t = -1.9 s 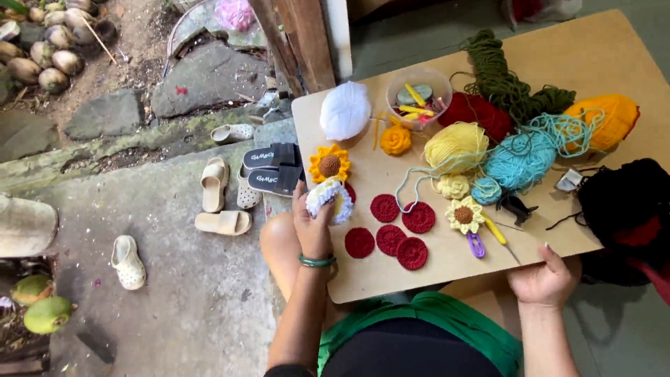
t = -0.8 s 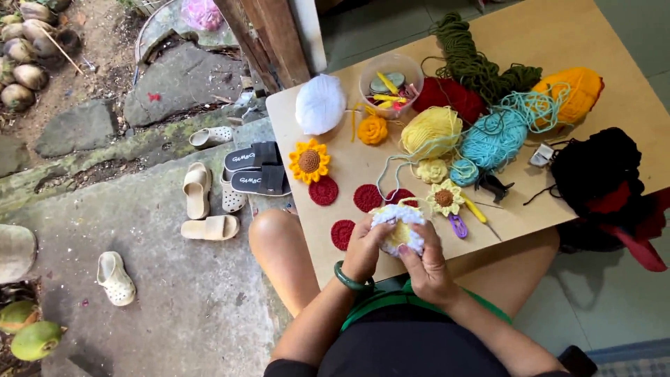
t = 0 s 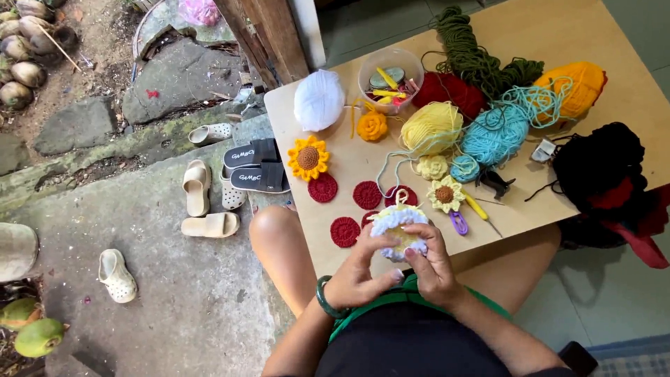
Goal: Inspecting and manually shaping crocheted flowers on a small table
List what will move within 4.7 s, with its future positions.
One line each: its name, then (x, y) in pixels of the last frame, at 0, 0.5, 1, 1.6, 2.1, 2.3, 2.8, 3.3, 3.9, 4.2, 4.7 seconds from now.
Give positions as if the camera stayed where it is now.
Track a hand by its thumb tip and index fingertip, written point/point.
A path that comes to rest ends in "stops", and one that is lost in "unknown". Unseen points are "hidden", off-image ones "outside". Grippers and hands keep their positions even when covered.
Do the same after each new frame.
white and yellow crocheted flower pouch: (400, 231) (400, 235) (404, 248) (392, 250) (388, 248) (388, 247) (390, 255) (394, 244) (390, 249) stops
left hand: (399, 271)/(395, 239) (384, 240)/(374, 241) (359, 255)/(349, 228) (380, 258)/(385, 227) (382, 265)/(389, 230) (385, 265)/(390, 232) (369, 253)/(384, 246) (376, 245)/(383, 231) (372, 241)/(380, 238) (375, 247)/(384, 242) (376, 258)/(384, 257)
right hand: (409, 250)/(406, 234) (407, 258)/(404, 242) (409, 274)/(406, 273) (401, 259)/(413, 251) (402, 263)/(407, 270) (399, 259)/(402, 260) (409, 253)/(405, 262) (404, 244)/(416, 251) (403, 245)/(408, 250) (403, 245)/(409, 248) (404, 251)/(408, 257)

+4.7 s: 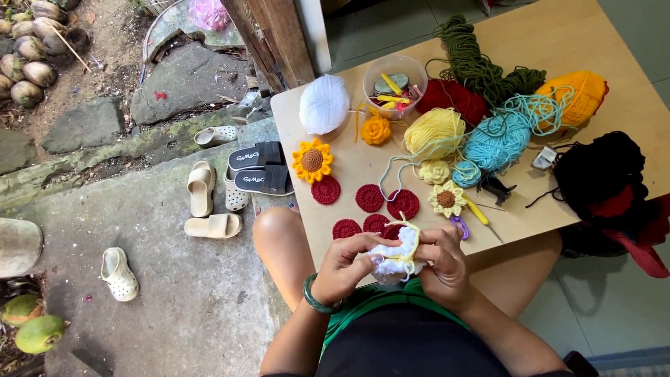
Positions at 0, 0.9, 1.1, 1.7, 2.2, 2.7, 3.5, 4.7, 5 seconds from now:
white and yellow crocheted flower pouch: (396, 254) (391, 228) (388, 228) (390, 233) (395, 233) (399, 234) (397, 256) (389, 244) (384, 233)
left hand: (379, 259)/(387, 258) (389, 228)/(387, 212) (387, 224)/(385, 212) (386, 226)/(383, 221) (387, 228)/(379, 220) (398, 249)/(369, 225) (382, 256)/(371, 266) (382, 250)/(371, 244) (379, 248)/(377, 258)
right hand: (407, 253)/(411, 260) (389, 247)/(423, 207) (388, 247)/(422, 211) (403, 240)/(402, 213) (407, 232)/(405, 219) (413, 233)/(411, 219) (415, 265)/(413, 243) (401, 255)/(399, 243) (391, 268)/(419, 259)

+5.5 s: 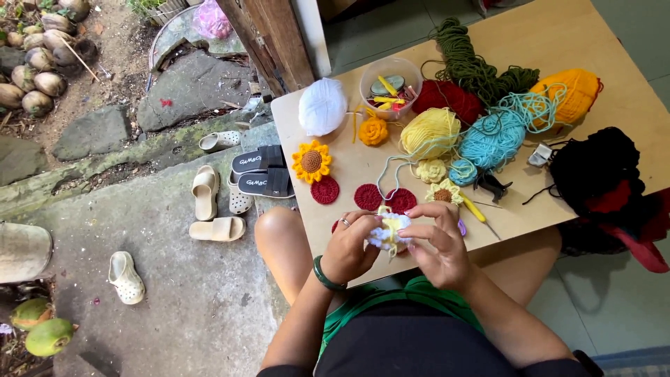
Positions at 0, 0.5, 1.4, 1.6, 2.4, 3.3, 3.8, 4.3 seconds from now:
white and yellow crocheted flower pouch: (388, 230) (384, 223) (385, 230) (384, 230) (382, 226) (376, 223) stops
left hand: (376, 234)/(380, 226) (378, 232)/(376, 219) (375, 238)/(377, 219) (374, 239)/(376, 220) (372, 236)/(370, 219) (364, 231)/(364, 219) stops
right hand: (409, 246)/(400, 235) (393, 241)/(402, 235) (391, 229)/(394, 228) (392, 229)/(395, 228) (402, 228)/(404, 215) (435, 224)/(442, 211) (484, 247)/(476, 238) (472, 243)/(467, 234)

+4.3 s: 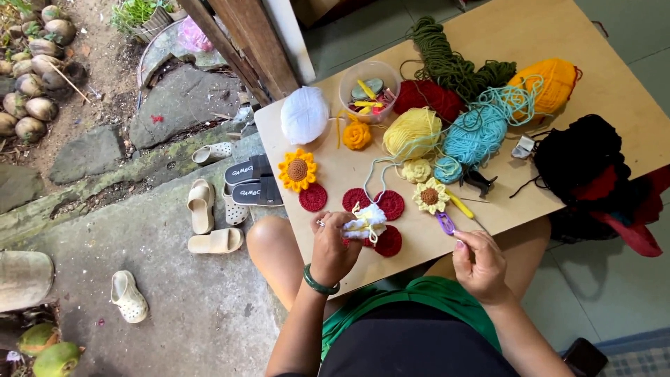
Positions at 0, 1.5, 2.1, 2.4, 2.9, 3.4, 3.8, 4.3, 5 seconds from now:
white and yellow crocheted flower pouch: (364, 224) (386, 234) (384, 234) (384, 235) (387, 231) (389, 231) (384, 233) (383, 233) (382, 240)
left hand: (354, 234)/(350, 223) (381, 241)/(370, 240) (378, 241)/(371, 236) (383, 247)/(374, 240) (382, 243)/(374, 242) (379, 242)/(383, 243) (377, 241)/(373, 236) (383, 239)/(370, 237) (378, 252)/(373, 254)
right hand: (459, 241)/(454, 233) (425, 252)/(428, 237) (393, 251)/(397, 233) (398, 251)/(394, 233) (404, 239)/(397, 233) (400, 238)/(394, 232) (393, 263)/(388, 258) (394, 271)/(387, 263) (418, 262)/(416, 261)

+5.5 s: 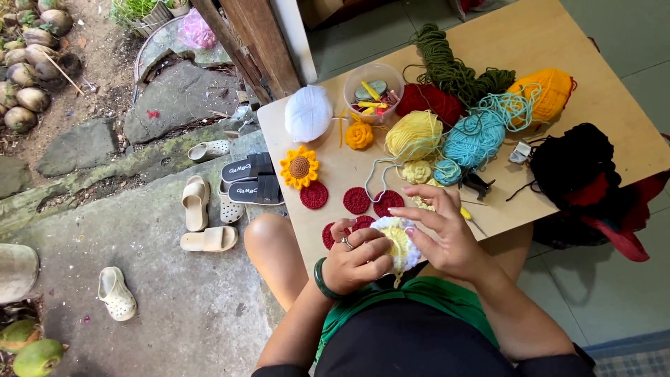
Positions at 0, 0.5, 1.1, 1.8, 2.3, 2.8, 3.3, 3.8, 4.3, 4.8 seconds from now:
white and yellow crocheted flower pouch: (396, 244) (387, 236) (380, 237) (387, 234) (385, 231) (385, 236) (390, 244) (395, 250) (387, 246) (383, 234)
left hand: (393, 255)/(392, 261) (377, 239)/(378, 238) (370, 242)/(379, 217) (378, 238)/(373, 205) (377, 238)/(372, 205) (380, 244)/(370, 214) (381, 256)/(374, 229) (388, 260)/(398, 237) (379, 251)/(390, 223) (372, 244)/(377, 214)
right hand: (409, 228)/(391, 212) (400, 227)/(398, 224) (390, 212)/(388, 211) (401, 205)/(398, 203) (398, 231)/(397, 204) (397, 239)/(397, 202) (393, 258)/(416, 234) (427, 228)/(417, 203) (421, 215)/(415, 201) (407, 239)/(404, 230)

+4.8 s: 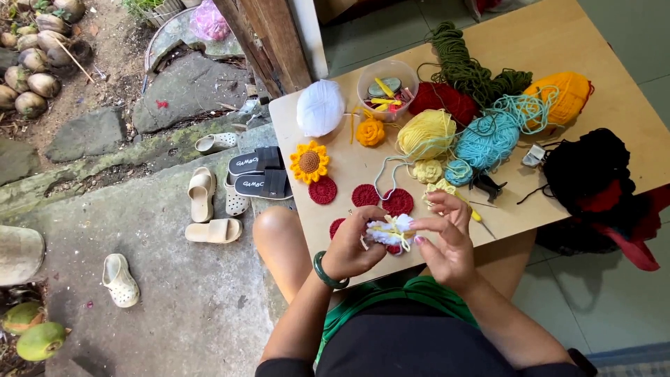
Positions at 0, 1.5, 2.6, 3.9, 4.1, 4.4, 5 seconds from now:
white and yellow crocheted flower pouch: (389, 231) (392, 225) (388, 262) (391, 246) (385, 242) (384, 240) (388, 246)
left hand: (378, 240)/(385, 211) (384, 236)/(374, 219) (380, 267)/(369, 224) (382, 251)/(374, 218) (377, 248)/(369, 219) (374, 247)/(369, 229) (377, 252)/(375, 232)
right hand: (414, 237)/(411, 228) (397, 236)/(397, 227) (396, 252)/(381, 242) (405, 246)/(393, 250) (414, 253)/(388, 246) (430, 260)/(432, 223) (413, 240)/(413, 235)

